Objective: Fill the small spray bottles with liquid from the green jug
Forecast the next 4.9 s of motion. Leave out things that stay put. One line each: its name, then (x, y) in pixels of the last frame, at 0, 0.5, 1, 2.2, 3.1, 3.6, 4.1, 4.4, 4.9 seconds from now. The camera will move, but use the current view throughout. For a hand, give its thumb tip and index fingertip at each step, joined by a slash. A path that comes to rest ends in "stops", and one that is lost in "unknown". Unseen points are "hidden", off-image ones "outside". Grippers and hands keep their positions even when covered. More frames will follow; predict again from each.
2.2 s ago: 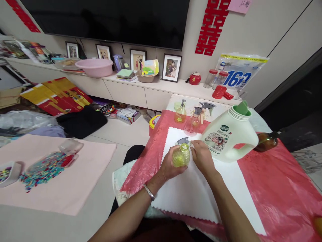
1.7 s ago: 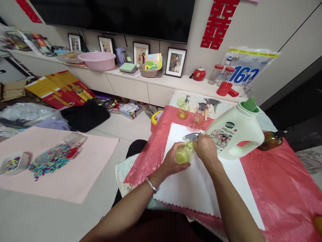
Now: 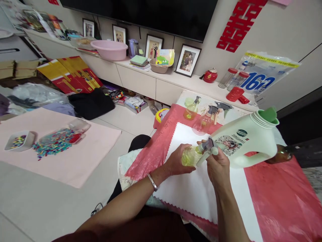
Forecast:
grey spray head with green trigger: (207, 147) (207, 147) (203, 146) (207, 144) (209, 145) (206, 148) (201, 145) (201, 143) (202, 142)
right hand: (203, 151)/(203, 142) (202, 154)/(203, 145) (197, 151)/(198, 146) (197, 151)/(201, 146) (203, 151)/(197, 147) (196, 152)/(198, 144) (198, 152)/(200, 145) (199, 153)/(197, 146) (200, 153)/(197, 144)

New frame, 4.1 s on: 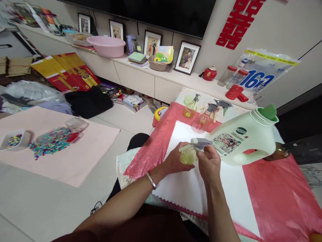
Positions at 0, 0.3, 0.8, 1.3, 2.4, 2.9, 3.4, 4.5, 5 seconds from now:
yellow translucent spray bottle: (189, 156) (189, 155) (189, 155) (189, 155) (268, 190) (281, 173) (281, 169) stops
grey spray head with green trigger: (201, 143) (200, 141) (202, 140) (203, 139) outside outside (321, 164) (315, 163) (315, 163)
left hand: (194, 168)/(191, 145) (195, 168)/(190, 144) (194, 169)/(190, 145) (195, 169)/(189, 145) (192, 165)/(194, 153) (190, 163)/(193, 154) (190, 164)/(194, 156) (195, 146)/(196, 134) (208, 125)/(200, 113)
right hand: (197, 151)/(199, 143) (199, 151)/(196, 144) (200, 151)/(197, 142) (196, 150)/(198, 144) (304, 193)/(319, 195) (316, 176)/outside (309, 169)/outside (255, 180)/(256, 178) (253, 178)/(252, 176)

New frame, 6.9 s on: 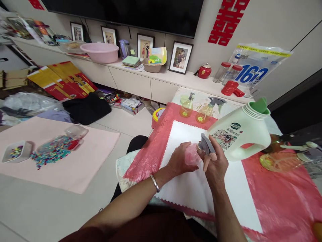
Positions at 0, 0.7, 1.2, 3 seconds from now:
pink translucent spray bottle: (192, 155) (193, 156) (193, 156) (186, 149)
grey spray head with pink trigger: hidden (205, 143) (206, 141) (200, 159)
left hand: (198, 169)/(191, 143) (199, 172)/(191, 144) (198, 172)/(191, 144) (193, 159)/(183, 139)

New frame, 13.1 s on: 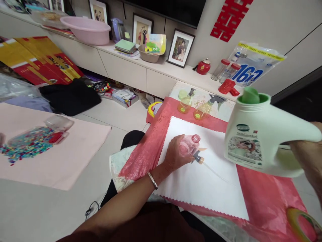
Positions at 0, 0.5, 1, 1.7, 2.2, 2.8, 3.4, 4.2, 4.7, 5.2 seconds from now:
grey spray head with pink trigger: (198, 156) (198, 156) (198, 156) (196, 155) (199, 157) (230, 151) (303, 137) (208, 133) (207, 135) (206, 137)

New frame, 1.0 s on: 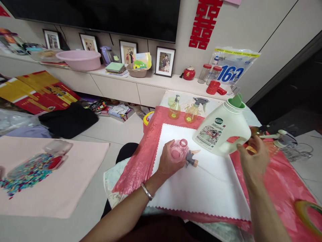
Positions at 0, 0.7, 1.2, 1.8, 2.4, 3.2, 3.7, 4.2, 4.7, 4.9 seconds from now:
grey spray head with pink trigger: (191, 159) (191, 159) (193, 160) (216, 149) (254, 126) (190, 135) (191, 137) (190, 139) (188, 140) (188, 141)
left hand: (183, 161)/(174, 141) (184, 161)/(174, 141) (185, 162)/(174, 141) (185, 163)/(174, 141) (185, 163)/(174, 141) (186, 163)/(174, 141) (186, 163)/(175, 141) (189, 165)/(174, 140) (187, 147)/(185, 141) (186, 146)/(184, 140)

